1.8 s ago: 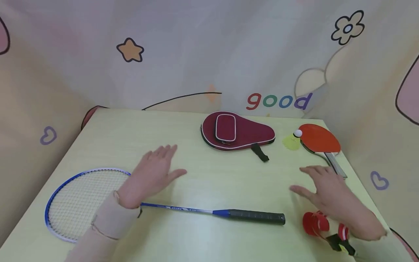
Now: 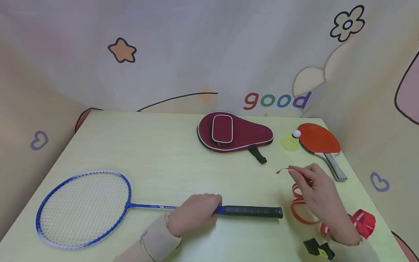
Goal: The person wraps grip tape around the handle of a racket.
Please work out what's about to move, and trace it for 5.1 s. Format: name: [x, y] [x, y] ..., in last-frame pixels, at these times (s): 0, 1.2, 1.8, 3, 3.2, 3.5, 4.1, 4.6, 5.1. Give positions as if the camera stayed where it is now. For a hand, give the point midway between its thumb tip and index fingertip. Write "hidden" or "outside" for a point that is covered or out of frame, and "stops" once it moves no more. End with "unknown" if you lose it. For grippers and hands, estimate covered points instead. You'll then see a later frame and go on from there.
blue badminton racket: [161, 207] [155, 158] [157, 155] [152, 151] [156, 139] [166, 118] [148, 131] [139, 132] [142, 126]
red grip tape: [302, 204] [252, 150] [235, 144] [240, 145] [251, 144] [266, 142] [255, 130] [247, 126] [250, 126]
left hand: [218, 206] [232, 132] [230, 129] [232, 139] [235, 153] [248, 136] [239, 122] [231, 118] [234, 121]
right hand: [287, 169] [252, 140] [235, 137] [243, 141] [255, 138] [271, 134] [250, 130] [245, 130] [249, 124]

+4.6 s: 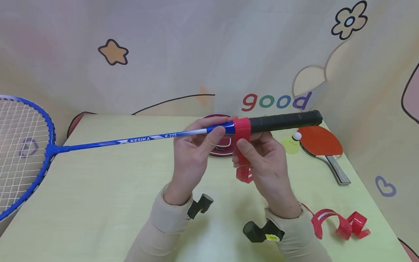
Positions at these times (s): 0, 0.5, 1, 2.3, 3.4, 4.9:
blue badminton racket: [128, 141] [131, 135] [136, 124] [124, 132] [126, 137] [126, 128]
left hand: [227, 124] [230, 127] [229, 128] [225, 130] [224, 133] [222, 128]

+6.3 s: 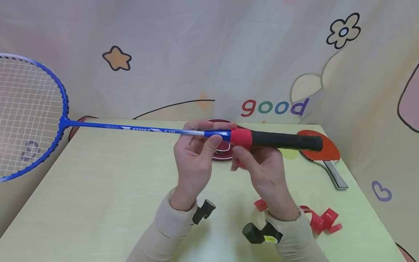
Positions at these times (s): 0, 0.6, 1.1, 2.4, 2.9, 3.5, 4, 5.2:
right hand: [239, 142] [239, 142] [239, 141] [244, 139] [249, 137] [245, 140] [245, 140] [246, 135]

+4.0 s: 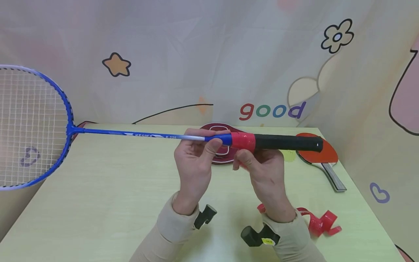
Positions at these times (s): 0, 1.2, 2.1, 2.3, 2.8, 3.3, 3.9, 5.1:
left hand: [219, 136] [215, 135] [218, 133] [218, 134] [213, 134] stops

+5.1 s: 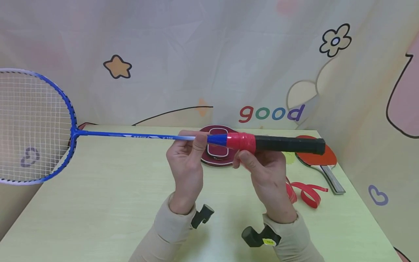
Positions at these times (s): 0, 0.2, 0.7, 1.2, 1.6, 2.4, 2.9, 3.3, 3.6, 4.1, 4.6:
blue badminton racket: [133, 135] [134, 136] [135, 140] [133, 132] [123, 133] [122, 140] [123, 144] [123, 143] [123, 141] stops
left hand: [209, 135] [210, 135] [211, 137] [215, 129] [215, 126] [217, 131] [221, 137] stops
right hand: [244, 144] [245, 144] [245, 138] [250, 133] [249, 134] [246, 139] [249, 140] [248, 140] [247, 143] stops

